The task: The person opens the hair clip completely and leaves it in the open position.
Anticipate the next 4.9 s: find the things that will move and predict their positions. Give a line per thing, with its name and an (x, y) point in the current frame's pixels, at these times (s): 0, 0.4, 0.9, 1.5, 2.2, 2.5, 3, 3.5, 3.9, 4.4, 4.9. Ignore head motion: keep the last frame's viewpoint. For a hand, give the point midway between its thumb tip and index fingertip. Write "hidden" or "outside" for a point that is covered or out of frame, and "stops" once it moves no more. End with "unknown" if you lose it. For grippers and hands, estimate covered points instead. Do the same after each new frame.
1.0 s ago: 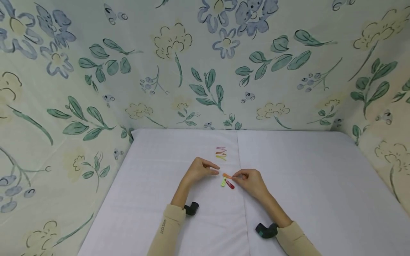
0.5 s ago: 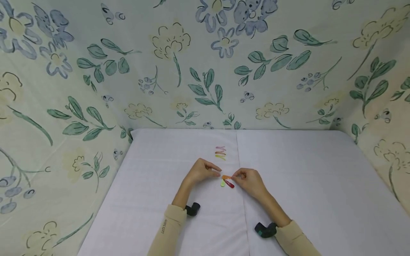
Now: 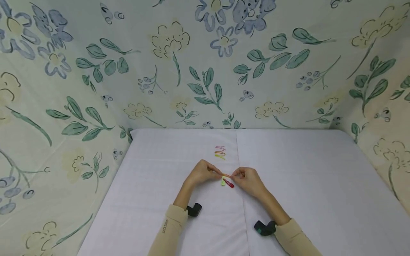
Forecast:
orange hair clip: (226, 176) (224, 173) (224, 172) (223, 171) (224, 170) (225, 169) stops
left hand: (224, 176) (222, 171) (223, 170) (222, 169) (222, 169) (223, 169) stops
right hand: (236, 178) (232, 177) (232, 175) (231, 174) (231, 173) (233, 172) stops

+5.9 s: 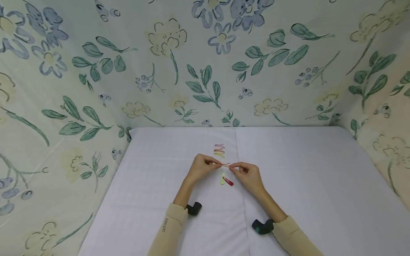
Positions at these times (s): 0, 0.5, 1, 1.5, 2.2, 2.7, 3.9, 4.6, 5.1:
left hand: (224, 166) (221, 163) (218, 160) (219, 159) (217, 161) (214, 173) (222, 180) (223, 183) (222, 179)
right hand: (233, 169) (230, 167) (228, 162) (228, 162) (231, 164) (232, 181) (235, 185) (233, 183) (233, 180)

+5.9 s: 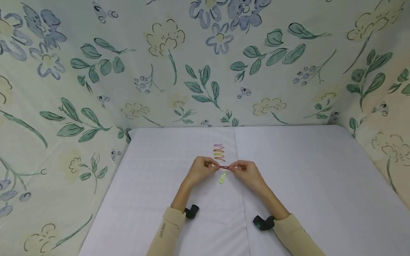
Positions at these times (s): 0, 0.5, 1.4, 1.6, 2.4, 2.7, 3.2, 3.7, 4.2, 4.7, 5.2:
red hair clip: (224, 167) (223, 161) (223, 165) (223, 163) (225, 163) (223, 164) (221, 158) (221, 158) (221, 162) (220, 167) (220, 166)

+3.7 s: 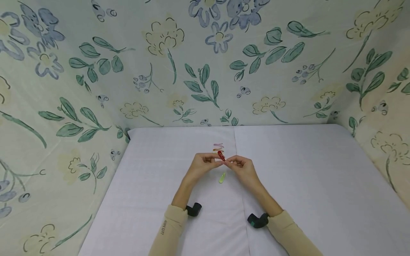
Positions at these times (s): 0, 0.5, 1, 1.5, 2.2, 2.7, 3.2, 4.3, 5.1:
red hair clip: (222, 156) (221, 161) (221, 166) (220, 165) stops
left hand: (226, 161) (221, 159) (219, 166) (220, 166) (221, 164) (219, 164) (219, 164) (218, 163) (214, 163)

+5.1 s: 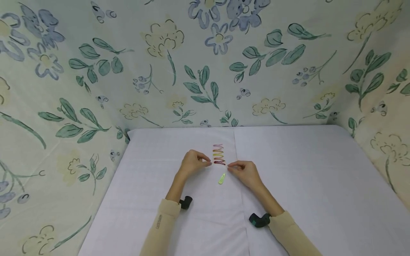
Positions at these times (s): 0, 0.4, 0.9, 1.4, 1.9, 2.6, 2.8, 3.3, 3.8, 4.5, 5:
light green hair clip: (222, 179) (222, 179) (222, 179) (221, 181) (221, 180) (220, 176) (220, 174) (221, 171) (222, 169) stops
left hand: (214, 164) (216, 169) (217, 172) (218, 175) (218, 178) (219, 177) (220, 175) (220, 171) stops
right hand: (231, 168) (231, 174) (229, 177) (228, 179) (229, 180) (229, 176) (229, 175) (229, 171) stops

